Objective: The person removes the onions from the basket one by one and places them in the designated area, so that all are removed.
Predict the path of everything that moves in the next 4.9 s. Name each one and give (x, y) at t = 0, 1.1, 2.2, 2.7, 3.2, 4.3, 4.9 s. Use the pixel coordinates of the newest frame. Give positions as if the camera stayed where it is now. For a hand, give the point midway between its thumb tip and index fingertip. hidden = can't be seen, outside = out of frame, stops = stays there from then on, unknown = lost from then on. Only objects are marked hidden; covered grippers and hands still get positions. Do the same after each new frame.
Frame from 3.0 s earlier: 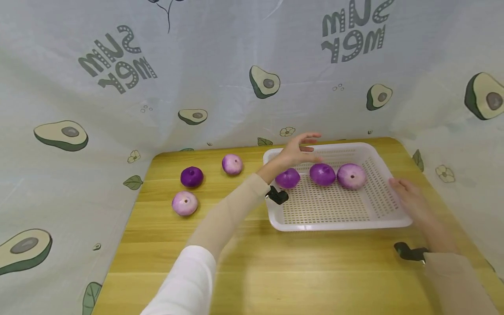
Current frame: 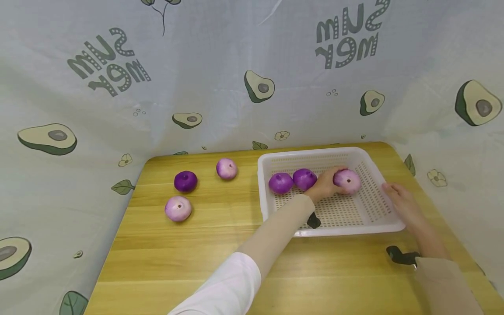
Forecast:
large pale purple onion: (346, 182) (351, 165) (302, 158) (271, 162) (237, 173) (216, 191) (217, 190)
left hand: (358, 179) (363, 162) (313, 154) (281, 159) (246, 170) (224, 188) (225, 188)

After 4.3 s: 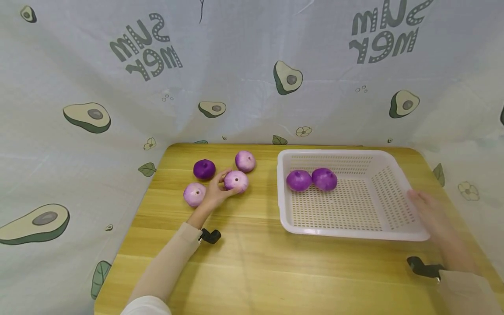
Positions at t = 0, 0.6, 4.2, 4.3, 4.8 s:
left hand: (244, 180) (245, 180) (341, 169) (341, 170) (339, 174)

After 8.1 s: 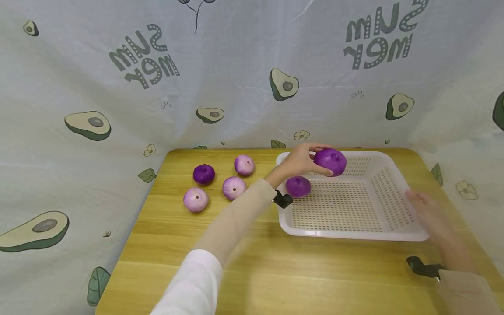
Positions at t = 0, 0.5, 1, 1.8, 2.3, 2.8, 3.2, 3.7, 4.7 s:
bright purple onion: (330, 162) (302, 151) (258, 146) (197, 155) (171, 165) (166, 177) (171, 184) stops
left hand: (342, 161) (314, 149) (268, 144) (203, 152) (177, 162) (171, 175) (176, 183) stops

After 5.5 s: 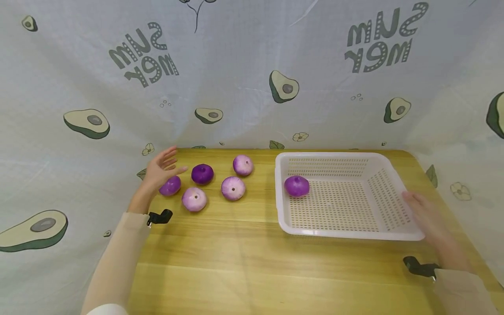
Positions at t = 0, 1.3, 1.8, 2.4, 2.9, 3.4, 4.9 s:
bright purple onion: (297, 186) (297, 186) (297, 186) (297, 186) (297, 186) (297, 186) (307, 188)
left hand: (189, 157) (297, 155) (312, 162) (315, 171) (316, 178) (313, 185) (323, 190)

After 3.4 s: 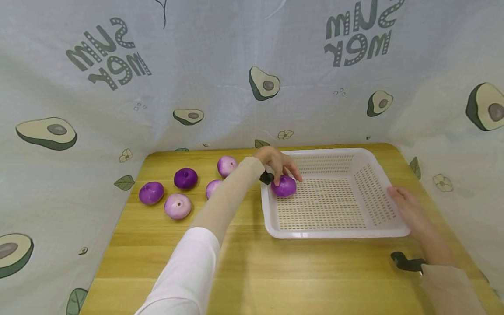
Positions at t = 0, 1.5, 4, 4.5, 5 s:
bright purple onion: (283, 186) (294, 188) (207, 183) (207, 211) hidden
left hand: (299, 184) (310, 189) (218, 180) (217, 207) unknown

